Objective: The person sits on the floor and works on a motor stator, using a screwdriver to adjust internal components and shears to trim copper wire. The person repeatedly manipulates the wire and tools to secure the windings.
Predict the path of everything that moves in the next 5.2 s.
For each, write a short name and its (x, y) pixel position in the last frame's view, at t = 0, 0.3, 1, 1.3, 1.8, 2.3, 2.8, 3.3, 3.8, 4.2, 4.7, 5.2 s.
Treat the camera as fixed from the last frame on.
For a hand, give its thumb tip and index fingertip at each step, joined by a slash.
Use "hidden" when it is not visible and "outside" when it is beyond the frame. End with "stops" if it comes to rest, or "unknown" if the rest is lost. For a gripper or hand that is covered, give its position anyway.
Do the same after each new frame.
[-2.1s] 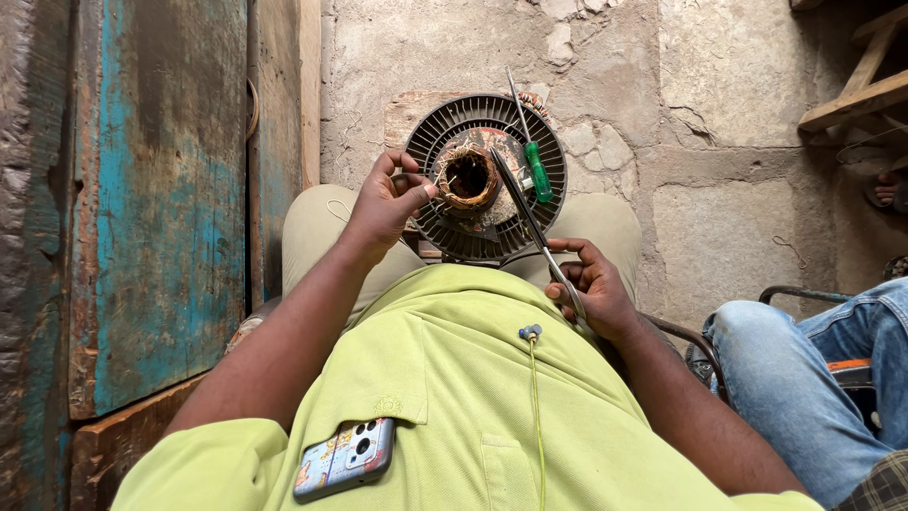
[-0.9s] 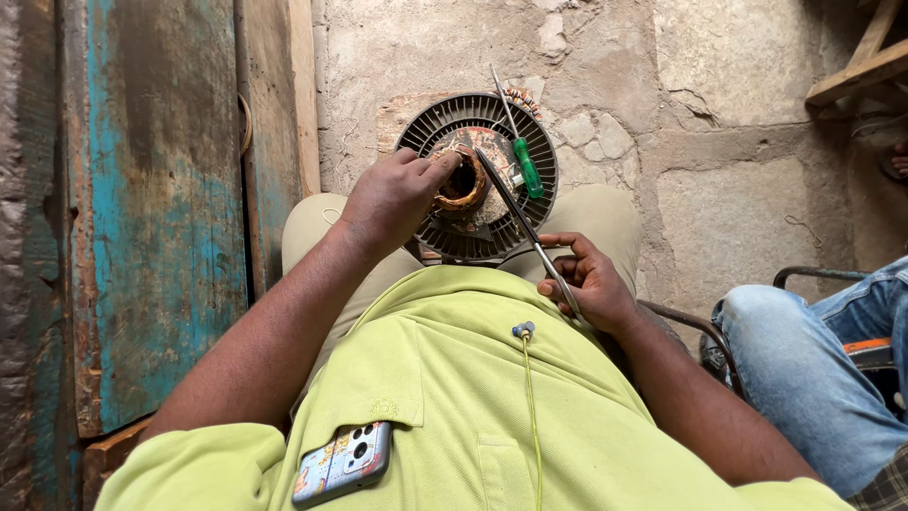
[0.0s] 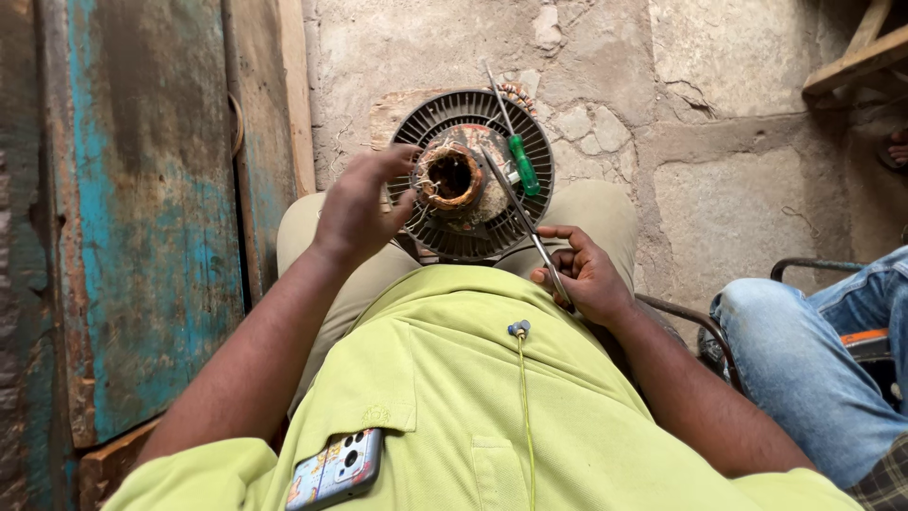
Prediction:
large metal shears: (526, 223) (519, 226) (480, 192) stops
long white binding string: (421, 199) (428, 190) (400, 232) (407, 197) (441, 182) (435, 179) (431, 197) (412, 201) (419, 207) (433, 199) (401, 201) (403, 206)
left hand: (406, 192)/(409, 153) (422, 198)/(437, 172) (352, 197)/(361, 163) (389, 185)/(387, 165) (448, 230)/(425, 155) (423, 210)/(417, 181) (417, 213)/(414, 205) (388, 201)/(385, 187) (388, 211)/(381, 191) (414, 210)/(406, 161) (345, 209)/(330, 187) (376, 215)/(361, 193)
right hand: (535, 277)/(539, 234) (533, 278)/(532, 236) (483, 221)/(486, 192) (438, 195)/(450, 187) (463, 180)/(470, 191) (462, 179)/(464, 171) (438, 222)/(446, 196) (439, 197)/(447, 189) (447, 176)/(449, 176) (441, 200)/(448, 207) (451, 187)/(457, 182) (441, 186)/(452, 184)

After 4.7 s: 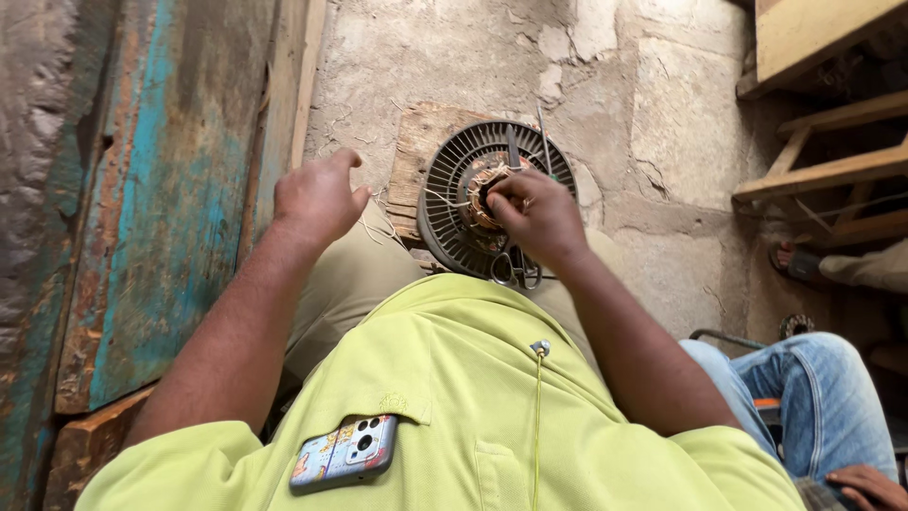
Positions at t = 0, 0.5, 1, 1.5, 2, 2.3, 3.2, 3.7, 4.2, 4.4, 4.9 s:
long white binding string: (433, 196) (440, 202) (447, 203) (508, 177) (426, 181) (440, 187) (489, 183) (474, 193) (483, 211) (484, 232) (482, 197)
left hand: (375, 188)/(365, 162) (412, 204)/(399, 176) (432, 207)/(422, 179) (480, 197)/(501, 170) (304, 114)/(302, 96) (398, 156)/(396, 131) (462, 198)/(474, 169) (474, 178)/(477, 168) (463, 190)/(471, 168) (474, 197)/(490, 170) (464, 196)/(464, 176)
right hand: (495, 197)/(499, 193) (481, 193)/(492, 194) (477, 195)/(490, 196) (526, 182)/(525, 188) (499, 206)/(500, 200) (483, 198)/(495, 201) (518, 201)/(518, 199) (490, 205)/(499, 189) (495, 234)/(498, 236) (479, 300)/(483, 294) (504, 214)/(509, 199)

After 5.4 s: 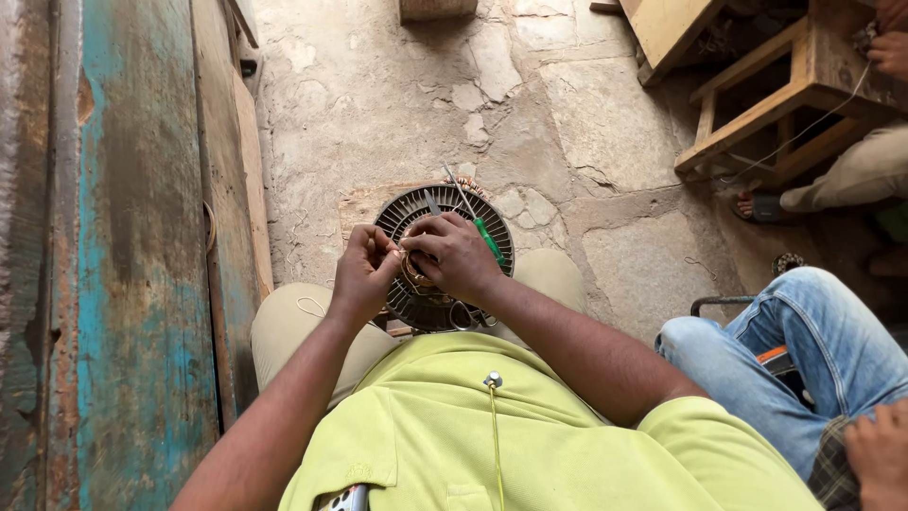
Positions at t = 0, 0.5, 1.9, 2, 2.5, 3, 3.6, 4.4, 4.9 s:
long white binding string: (402, 251) (412, 254) (388, 259) (389, 248) (414, 246) (395, 248) (374, 258) (400, 258) (359, 263)
left hand: (399, 251)/(387, 242) (403, 270)/(406, 251) (380, 262)/(375, 241) (382, 259)/(378, 238) (398, 240)/(399, 220) (382, 241)/(384, 231) (349, 249)/(347, 238) (391, 256)/(384, 235) (97, 200)/(86, 198)
right hand: (415, 261)/(407, 247) (418, 251)/(417, 246) (392, 244)/(400, 234) (398, 233)/(404, 226) (424, 254)/(426, 236) (413, 277)/(415, 242) (392, 264)/(398, 251) (406, 253)/(413, 242) (396, 266)/(403, 259)

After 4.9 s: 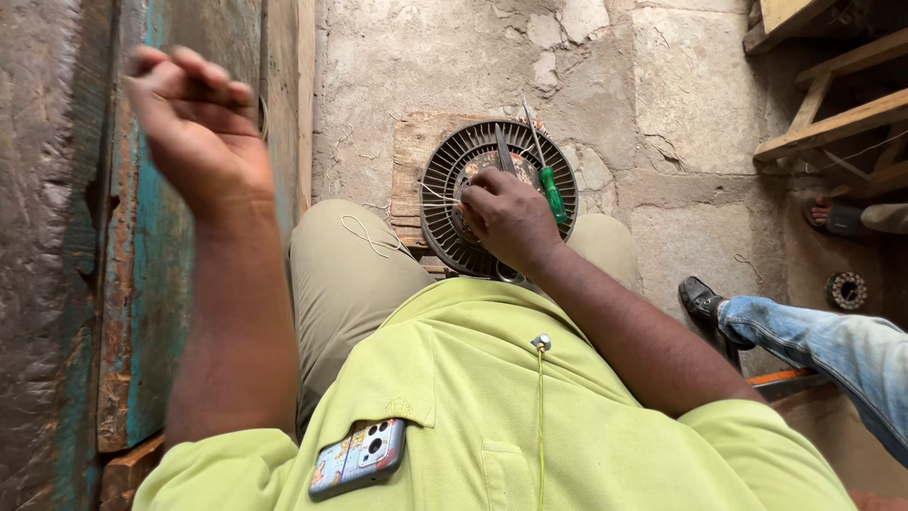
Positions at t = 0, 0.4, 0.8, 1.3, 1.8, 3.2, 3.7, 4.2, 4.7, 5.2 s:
long white binding string: (430, 196) (454, 203) (466, 196) (442, 201) (431, 203) hidden hidden (468, 208) (476, 203) (476, 192)
left hand: (188, 71)/(178, 66) (441, 197)/(440, 178) (458, 207)/(463, 178) (422, 186)/(422, 158) (399, 189)/(399, 172) (480, 216)/(486, 190) (459, 202)/(474, 174) (462, 201)/(473, 185) (461, 208)/(468, 196) (463, 206)/(467, 192)
right hand: (462, 208)/(471, 202) (476, 191)/(484, 188) (481, 201)/(485, 190) (466, 212)/(473, 196) (468, 196)/(475, 189) (477, 237)/(490, 207) (478, 228)/(488, 207) (472, 212)/(479, 201) stops

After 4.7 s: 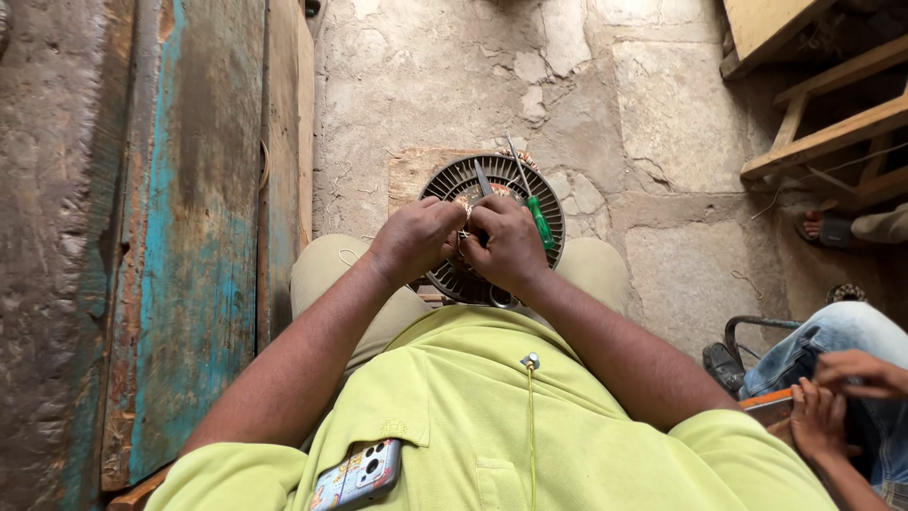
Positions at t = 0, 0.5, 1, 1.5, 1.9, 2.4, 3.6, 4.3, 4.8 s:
long white binding string: (464, 227) (463, 217) (462, 226) (754, 238) hidden hidden hidden hidden hidden
left hand: (450, 233)/(455, 221) (452, 231)/(454, 217) (453, 231)/(452, 218) (450, 232)/(456, 212) (448, 223)/(455, 209) (438, 233)/(441, 223) (449, 228)/(453, 190) (447, 238)/(456, 204) (473, 239)/(457, 216)
right hand: (465, 237)/(473, 230) (465, 232)/(474, 226) (472, 236)/(470, 215) (822, 215)/(840, 191) (502, 258)/(530, 178) (453, 271)/(470, 188) stops

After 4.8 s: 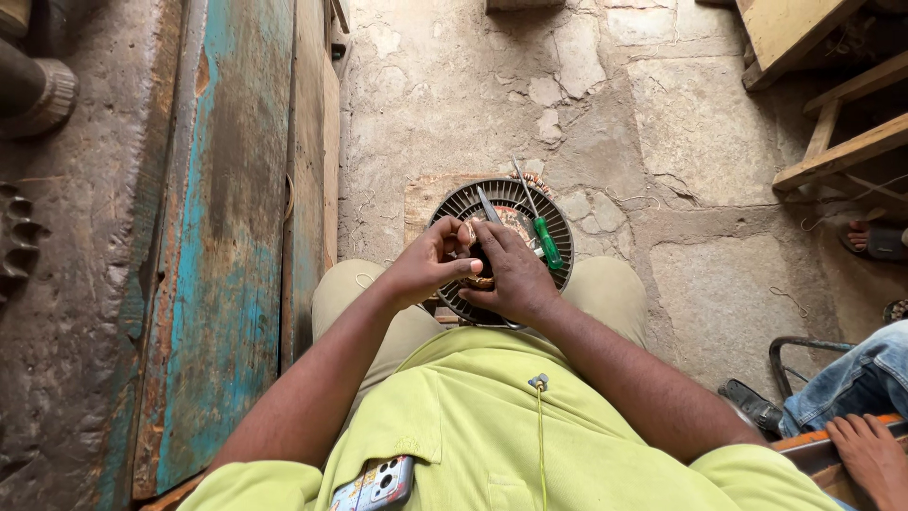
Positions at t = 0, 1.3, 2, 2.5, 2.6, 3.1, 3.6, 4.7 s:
short white binding string: (467, 234) (474, 227) (459, 237) (437, 239) (302, 178) hidden hidden hidden
left hand: (481, 265)/(466, 243) (462, 245)/(479, 217) (445, 249)/(452, 215) (415, 237)/(412, 216) (255, 171)/(251, 159) (440, 227)/(457, 196) (463, 239)/(476, 216) (457, 248)/(469, 226)

